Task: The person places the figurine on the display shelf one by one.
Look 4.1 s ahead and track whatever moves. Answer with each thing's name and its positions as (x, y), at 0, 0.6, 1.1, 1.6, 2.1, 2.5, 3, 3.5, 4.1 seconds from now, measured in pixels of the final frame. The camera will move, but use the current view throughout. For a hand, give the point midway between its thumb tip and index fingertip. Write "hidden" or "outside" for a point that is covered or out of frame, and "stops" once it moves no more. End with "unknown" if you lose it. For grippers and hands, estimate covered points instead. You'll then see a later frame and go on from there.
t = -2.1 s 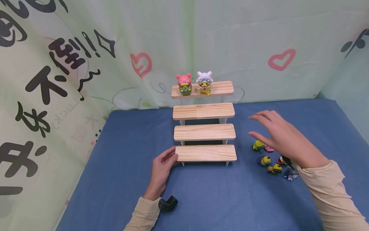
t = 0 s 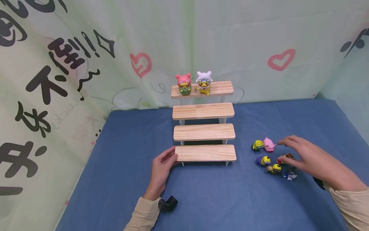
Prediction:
minion figurine in a king costume: (286, 158) (286, 158) (286, 159) (285, 159) (284, 159) (285, 158) (281, 153) (273, 147) (263, 139)
right hand: (279, 153) (281, 158) (284, 162) (285, 160) (283, 161) (284, 159) (282, 155) (275, 149) (263, 142)

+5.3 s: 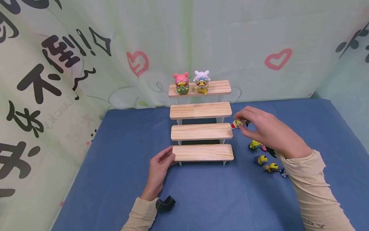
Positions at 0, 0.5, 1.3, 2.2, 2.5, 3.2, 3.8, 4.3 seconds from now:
minion figurine in a king costume: (239, 123) (229, 118) (210, 111) (196, 108) stops
right hand: (241, 125) (230, 120) (212, 112) (197, 110) (195, 109) (195, 108) (198, 108) (207, 110)

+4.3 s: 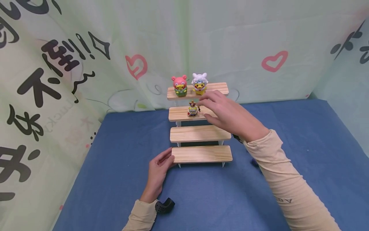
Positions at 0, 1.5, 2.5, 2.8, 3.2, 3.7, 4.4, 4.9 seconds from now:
right hand: (206, 111) (231, 125) (241, 138) (244, 140) (248, 144) (253, 151) (256, 157) (256, 160)

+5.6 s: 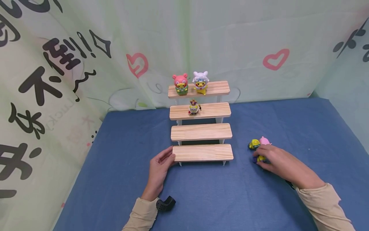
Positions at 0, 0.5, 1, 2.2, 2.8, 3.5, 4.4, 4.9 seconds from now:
minion figurine with a purple cape: (260, 158) (259, 152) (253, 146) (237, 125) (226, 117) (218, 110) (211, 105) (211, 104)
right hand: (258, 160) (256, 155) (252, 148) (237, 129) (226, 121) (217, 114) (211, 109) (210, 108)

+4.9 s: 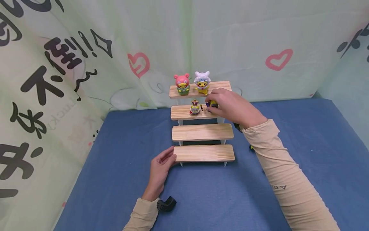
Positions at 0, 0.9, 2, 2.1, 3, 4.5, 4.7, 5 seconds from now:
right hand: (211, 108) (215, 108) (236, 119) (237, 122) (245, 136) (255, 147) stops

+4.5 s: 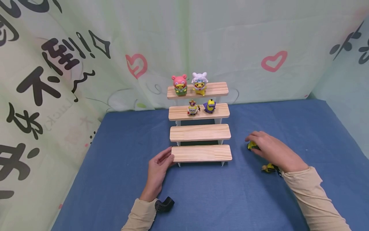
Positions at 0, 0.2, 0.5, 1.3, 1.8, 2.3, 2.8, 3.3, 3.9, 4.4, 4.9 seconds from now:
yellow and green figurine: (253, 145) (252, 145) (253, 145) (250, 143) (247, 140) (244, 137) (237, 134) (234, 131) (223, 130) (214, 129) (204, 130)
right hand: (252, 147) (253, 147) (253, 147) (251, 144) (247, 141) (244, 138) (238, 135) (234, 132) (224, 130) (215, 129) (206, 130)

